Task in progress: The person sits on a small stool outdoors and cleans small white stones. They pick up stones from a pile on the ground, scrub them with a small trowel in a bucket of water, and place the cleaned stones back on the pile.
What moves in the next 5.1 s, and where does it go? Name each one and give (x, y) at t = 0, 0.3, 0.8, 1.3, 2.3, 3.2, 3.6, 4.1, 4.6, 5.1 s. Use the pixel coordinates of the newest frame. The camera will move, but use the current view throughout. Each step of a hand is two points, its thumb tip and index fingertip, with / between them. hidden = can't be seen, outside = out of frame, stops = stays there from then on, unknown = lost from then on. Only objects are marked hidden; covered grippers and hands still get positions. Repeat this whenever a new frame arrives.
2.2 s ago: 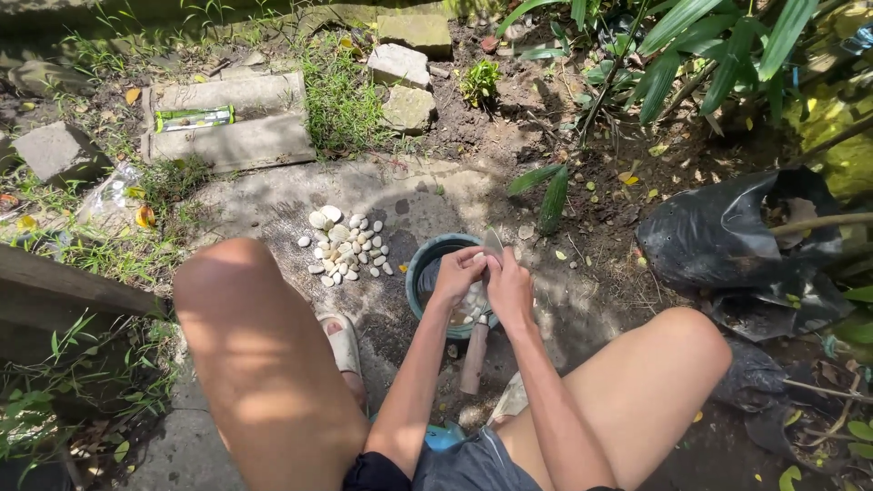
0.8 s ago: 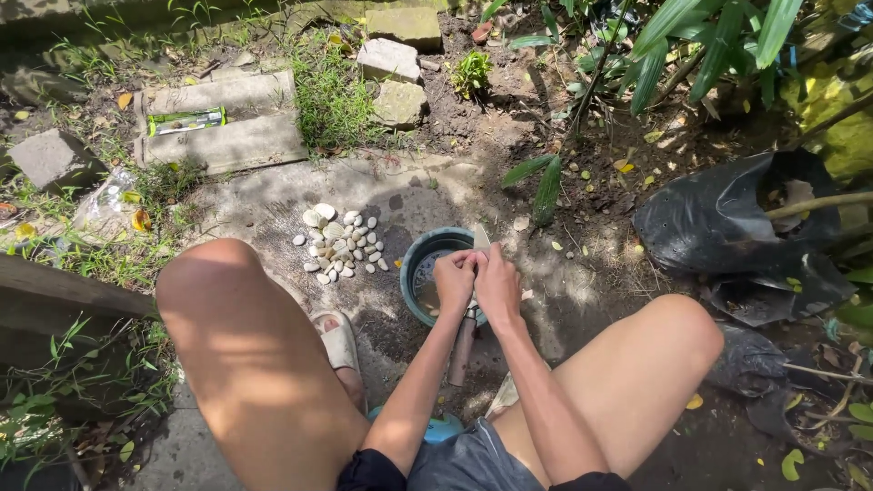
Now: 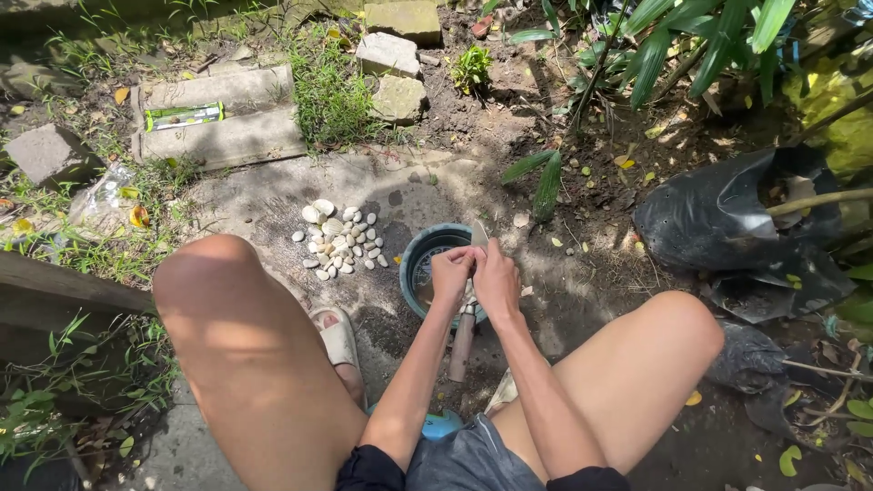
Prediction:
small trowel with wooden handle: (469, 300) (469, 300) (467, 300) (466, 300) (468, 300) (469, 301) (467, 300) (468, 299) (466, 294) (499, 292)
small white stone: hidden hidden (464, 262) (464, 257) hidden hidden (456, 259) (465, 264) (346, 240) hidden
left hand: (473, 246)/(476, 245) (473, 250)/(476, 247) (460, 246)/(465, 248) (452, 241)/(466, 244) (471, 241)/(480, 238) (475, 243)/(481, 244) (471, 247)/(478, 247) (459, 254)/(462, 255) (365, 244)/(354, 240) (467, 303)/(460, 279)
right hand: (477, 252)/(485, 249) (478, 253)/(484, 253) (475, 252)/(484, 245) (473, 251)/(484, 243) (477, 250)/(484, 244) (477, 251)/(483, 249) (475, 252)/(480, 256) (475, 250)/(479, 253) (472, 252)/(480, 246) (511, 250)/(520, 247)

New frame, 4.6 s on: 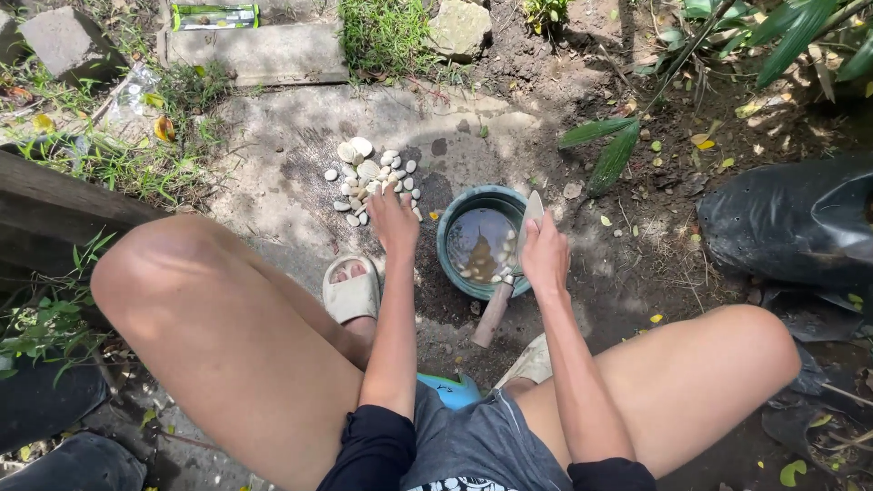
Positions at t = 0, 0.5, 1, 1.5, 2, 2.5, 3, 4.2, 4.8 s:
small trowel with wooden handle: (511, 269) (544, 271) (549, 275) (541, 282) (519, 288) stops
small white stone: hidden hidden hidden (492, 240) (517, 223) hidden hidden (513, 243) hidden
left hand: (407, 195)/(394, 188) (501, 271)/(497, 245) (491, 254)/(492, 251) (499, 238)/(497, 240) (526, 217)/(528, 212) (522, 220)/(531, 223) (525, 220)/(533, 229) (515, 229)/(507, 220) (522, 220)/(526, 214)
right hand: (527, 225)/(535, 219) (567, 227)/(576, 225) (574, 232)/(581, 230) (559, 239)/(564, 234) (533, 238)/(534, 241) (527, 239)/(529, 245) (535, 241)/(531, 244) stops

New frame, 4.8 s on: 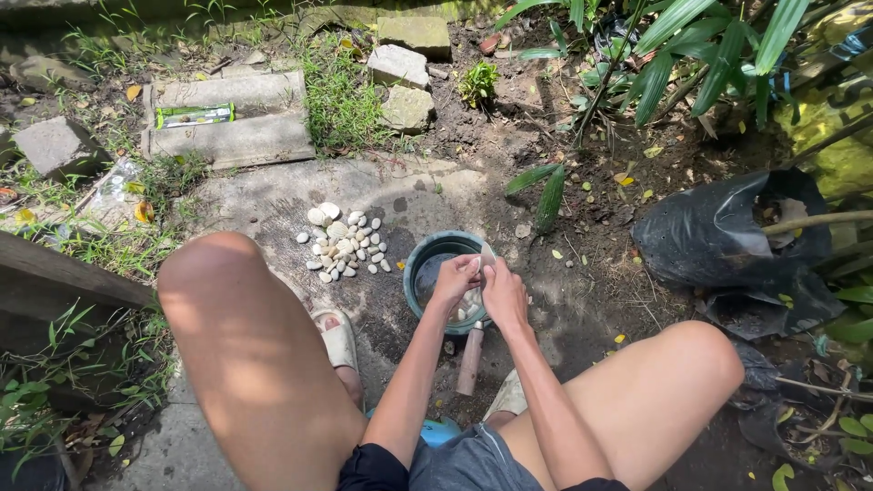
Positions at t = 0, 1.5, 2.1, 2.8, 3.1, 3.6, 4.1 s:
small trowel with wooden handle: (480, 318) (476, 319) (474, 319) (475, 323) (471, 323) (483, 300) (492, 302)
left hand: (477, 260)/(481, 255) (451, 257)/(462, 269) (476, 261)/(483, 255) (474, 269)/(479, 266) (472, 270)/(477, 267) (443, 289)/(437, 277) (451, 295)/(445, 290)

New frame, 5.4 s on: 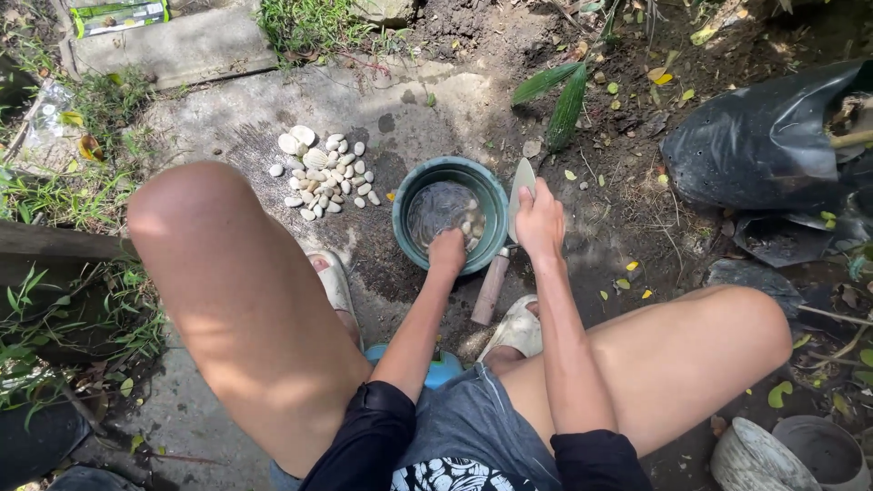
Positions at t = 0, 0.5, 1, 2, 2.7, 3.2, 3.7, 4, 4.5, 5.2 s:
small trowel with wooden handle: (507, 241) (503, 245) (471, 256) (469, 265) (472, 264) (459, 264) (453, 262) (458, 262) (469, 256) (505, 247)
small white stone: hidden (459, 227) (465, 190) hidden (458, 205) (447, 198) (414, 196) (394, 194) (360, 192) hidden
left hand: (456, 246)/(458, 244) (456, 227)/(462, 222) (466, 177)/(470, 180) (469, 185)/(478, 189) (470, 187)/(476, 191) (452, 191)/(461, 185) (449, 186)/(462, 198) (454, 188)/(464, 194) (364, 190)/(361, 183) (468, 240)/(471, 227)
right hand: (522, 191)/(523, 192) (513, 195)/(517, 187) (471, 198)/(474, 199) (477, 210)/(480, 205) (480, 210)/(483, 213) (457, 211)/(461, 206) (448, 210)/(452, 203) (450, 211)/(455, 207) (469, 205)/(474, 209) (517, 197)/(521, 197)

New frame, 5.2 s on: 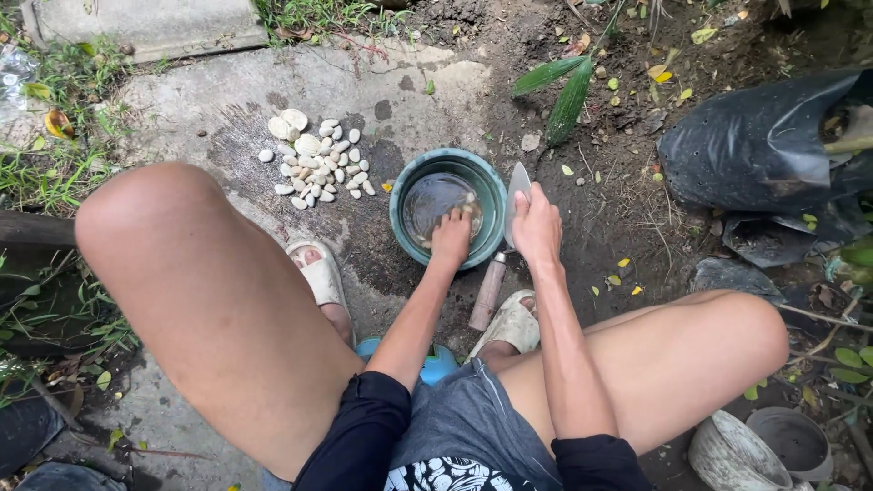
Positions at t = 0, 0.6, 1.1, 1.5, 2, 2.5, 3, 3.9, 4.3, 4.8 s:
small trowel with wooden handle: (505, 245) (504, 257) (478, 255) (478, 256) (476, 259) (472, 259) (472, 260) (473, 262) (470, 253) (445, 230)
small white stone: hidden hidden (467, 180) hidden hidden hidden hidden (464, 197) (458, 195) (429, 179)
left hand: (464, 235)/(467, 222) (454, 229)/(456, 218) (462, 167)/(476, 176) (471, 174)/(477, 172) (475, 178)/(479, 178) (476, 182)/(481, 181) (473, 184)/(480, 182) (481, 188)/(480, 186) (473, 189)/(474, 186) (445, 168)/(447, 168)
right hand: (520, 196)/(523, 195) (514, 208)/(513, 212) (481, 200)/(483, 202) (481, 200)/(483, 190) (484, 199)/(483, 201) (482, 204)/(484, 205) (484, 205)/(484, 207) (485, 206)/(486, 211) (483, 201)/(482, 201) (522, 254)/(520, 252)

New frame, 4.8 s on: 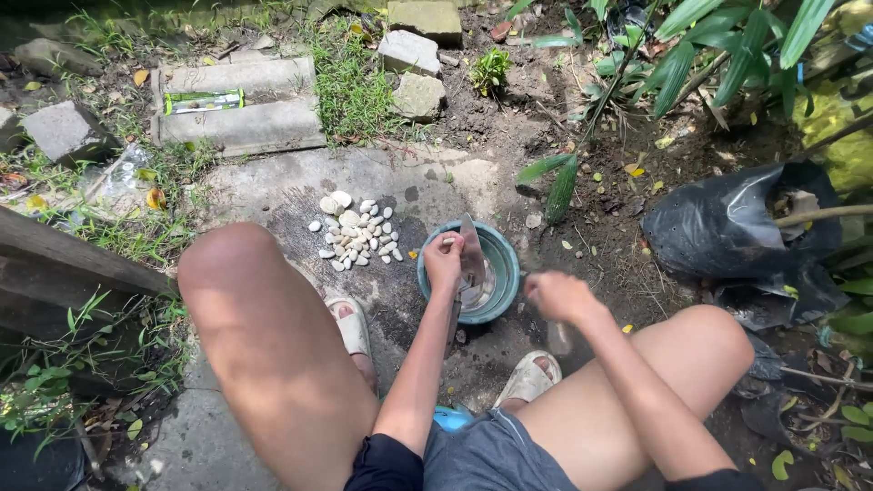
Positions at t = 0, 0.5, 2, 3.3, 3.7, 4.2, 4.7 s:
small trowel with wooden handle: (461, 285) (462, 288) (457, 296) (465, 321) stops
small white stone: (447, 243) (452, 244) (447, 251) hidden (458, 282) stops
left hand: (461, 234)/(463, 234) (464, 240)/(466, 241) (461, 248)/(463, 249) (456, 270)/(462, 274) (463, 269)/(470, 273) (469, 264)/(479, 278) (469, 266)/(474, 271)
right hand: (529, 301)/(526, 301) (519, 395)/(508, 402) (537, 439)/(551, 413) (467, 267)/(474, 266) (478, 267)/(483, 264) stops

